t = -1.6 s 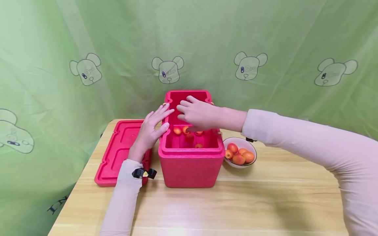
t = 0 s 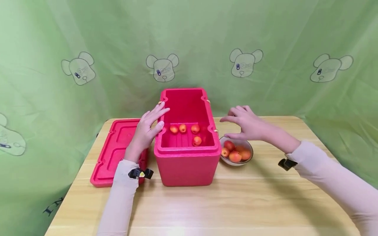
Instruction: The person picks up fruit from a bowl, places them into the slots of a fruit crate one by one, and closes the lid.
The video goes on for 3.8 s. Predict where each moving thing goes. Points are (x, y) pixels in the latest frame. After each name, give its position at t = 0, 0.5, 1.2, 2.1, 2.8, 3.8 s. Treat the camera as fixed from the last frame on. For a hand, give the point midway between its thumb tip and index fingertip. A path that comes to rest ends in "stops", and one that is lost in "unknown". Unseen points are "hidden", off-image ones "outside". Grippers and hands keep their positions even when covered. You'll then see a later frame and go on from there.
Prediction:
small red-yellow fruit: (235, 157) (235, 157) (230, 154) (227, 144) (225, 110) (187, 88)
right hand: (232, 129) (240, 152) (239, 154) (236, 144) (235, 111) (198, 90)

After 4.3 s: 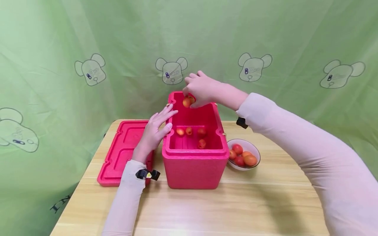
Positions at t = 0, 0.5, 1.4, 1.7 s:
small red-yellow fruit: (188, 102) (193, 125) stops
right hand: (198, 103) (199, 114) (206, 107) (221, 99)

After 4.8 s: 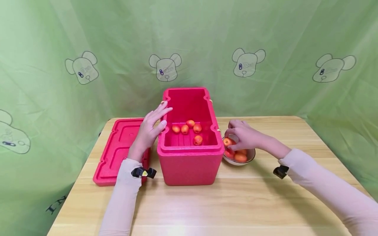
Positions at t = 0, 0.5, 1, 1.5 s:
small orange fruit with dark dimple: (227, 142) (230, 133) (233, 115) (219, 95)
right hand: (237, 144) (239, 134) (242, 116) (228, 98)

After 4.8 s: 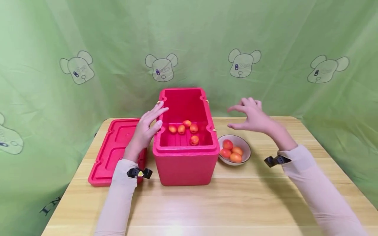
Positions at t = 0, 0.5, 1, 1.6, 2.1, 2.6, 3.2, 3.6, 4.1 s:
small red fruit: (228, 145) (228, 145) (228, 145) (227, 145) (227, 145) (227, 145) (233, 138) (233, 121) (213, 104)
right hand: (237, 120) (241, 140) (239, 144) (236, 146) (236, 147) (237, 146) (242, 138) (243, 123) (224, 106)

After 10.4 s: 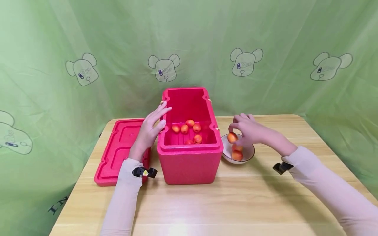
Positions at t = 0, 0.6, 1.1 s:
small oval orange-red fruit: (232, 138) (234, 115) (222, 98)
right hand: (242, 138) (243, 117) (231, 101)

